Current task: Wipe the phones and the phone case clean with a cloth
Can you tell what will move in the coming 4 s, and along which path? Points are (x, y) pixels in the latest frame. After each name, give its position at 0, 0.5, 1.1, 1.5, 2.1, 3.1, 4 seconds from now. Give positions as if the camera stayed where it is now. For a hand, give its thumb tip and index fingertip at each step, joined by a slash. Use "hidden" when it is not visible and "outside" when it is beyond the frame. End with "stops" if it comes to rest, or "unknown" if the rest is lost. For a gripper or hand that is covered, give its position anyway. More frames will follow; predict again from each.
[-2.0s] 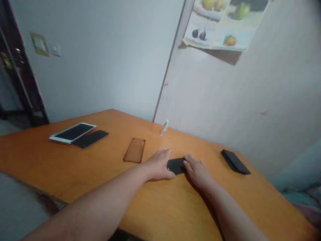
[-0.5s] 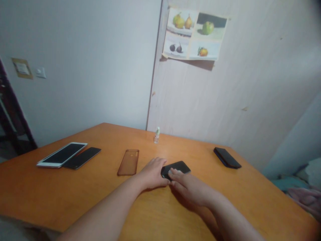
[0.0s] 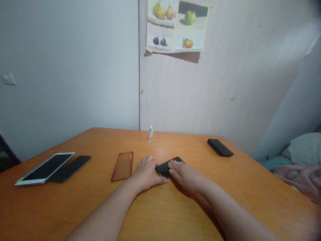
small white cleaning wipe: (171, 164) hidden hidden hidden (173, 164) (185, 152) (171, 161)
left hand: (166, 181)/(158, 169) (166, 180)/(157, 168) (166, 180)/(158, 168) (166, 179)/(159, 167) (166, 179)/(162, 168) (167, 166)/(163, 169) (166, 167)/(164, 169)
right hand: (170, 171)/(167, 167) (170, 164)/(168, 160) (170, 166)/(169, 160) (175, 165)/(176, 161) (170, 175)/(166, 168) (187, 152)/(185, 151) (173, 163)/(168, 157)

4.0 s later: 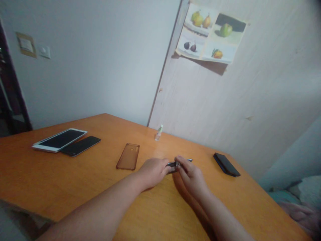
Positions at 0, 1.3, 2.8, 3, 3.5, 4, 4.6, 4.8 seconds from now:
black smartphone with white sticker: (176, 165) (174, 165) (170, 161) (171, 162) (171, 164) stops
small white cleaning wipe: (177, 163) (186, 159) (169, 161) (181, 161) (182, 160) (176, 158) (172, 161) (182, 166)
left hand: (171, 168)/(168, 169) (171, 167)/(166, 170) (169, 160)/(166, 166) stops
right hand: (179, 166)/(175, 159) (185, 164)/(184, 154) (170, 175)/(167, 162) (176, 169)/(176, 161) (178, 168)/(177, 160) (175, 170)/(173, 159) (172, 175)/(167, 166) (184, 168)/(180, 168)

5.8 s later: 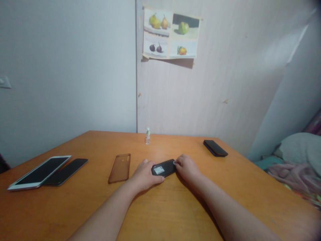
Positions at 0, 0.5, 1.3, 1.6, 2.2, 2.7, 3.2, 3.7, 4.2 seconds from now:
small white cleaning wipe: (175, 163) (173, 162) (162, 166) (166, 163) (160, 165) (166, 165) (176, 165) (177, 165) (174, 163)
right hand: (177, 164)/(175, 165) (169, 170)/(171, 172) (163, 176)/(158, 173) (164, 174)/(160, 169) (159, 178)/(154, 171) (163, 175)/(160, 169) (171, 175)/(169, 173) (173, 175)/(173, 174) (171, 172)/(169, 168)

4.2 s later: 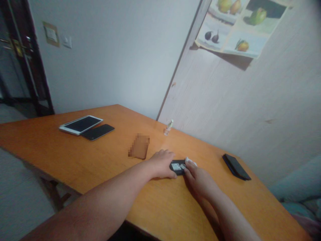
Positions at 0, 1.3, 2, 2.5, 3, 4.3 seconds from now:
small white cleaning wipe: (190, 162) (181, 167) (182, 167) (181, 167) (184, 166) (182, 163)
right hand: (186, 169)/(182, 164) (182, 165)/(182, 169) (183, 167)/(185, 171) (185, 168)/(182, 171) (189, 170)/(183, 169) (182, 163)/(182, 166)

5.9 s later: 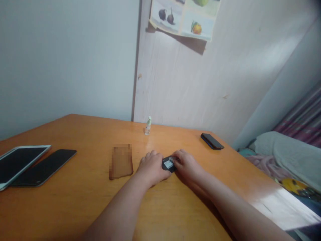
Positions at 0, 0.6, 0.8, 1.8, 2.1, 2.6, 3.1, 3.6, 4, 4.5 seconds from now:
small white cleaning wipe: (172, 160) (167, 165) (171, 161) (166, 166) (170, 165) (168, 166) (177, 168) (179, 165) stops
left hand: (169, 173)/(164, 163) (170, 173)/(164, 165) (169, 175)/(164, 165) (168, 173)/(164, 156) (168, 174)/(164, 154) (169, 174)/(165, 159) (172, 175)/(166, 165) stops
right hand: (175, 162)/(172, 162) (173, 166)/(170, 166) (174, 163)/(174, 164) (169, 164)/(166, 166) (170, 162)/(168, 165) (171, 166)/(168, 168) (182, 167)/(181, 168) (182, 165)/(180, 165) (182, 163)/(180, 162) (180, 164)/(178, 166)

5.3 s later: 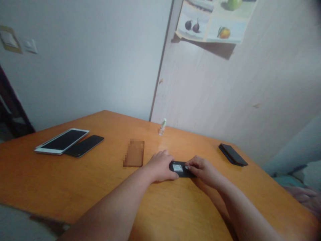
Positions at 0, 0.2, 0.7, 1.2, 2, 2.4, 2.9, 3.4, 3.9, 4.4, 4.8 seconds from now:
small white cleaning wipe: (187, 167) (188, 162) (187, 168) (194, 168) (197, 163) (197, 163) (191, 165) (196, 173) (198, 169) (195, 169) (196, 166)
right hand: (188, 167)/(184, 168) (189, 163)/(186, 164) (189, 168)/(188, 169) (194, 169)/(193, 170) (198, 165)/(196, 166) (197, 165)/(195, 166) (196, 168)/(193, 167) (199, 175)/(197, 176) (200, 173)/(198, 173) (198, 171)/(195, 171) (197, 167)/(194, 167)

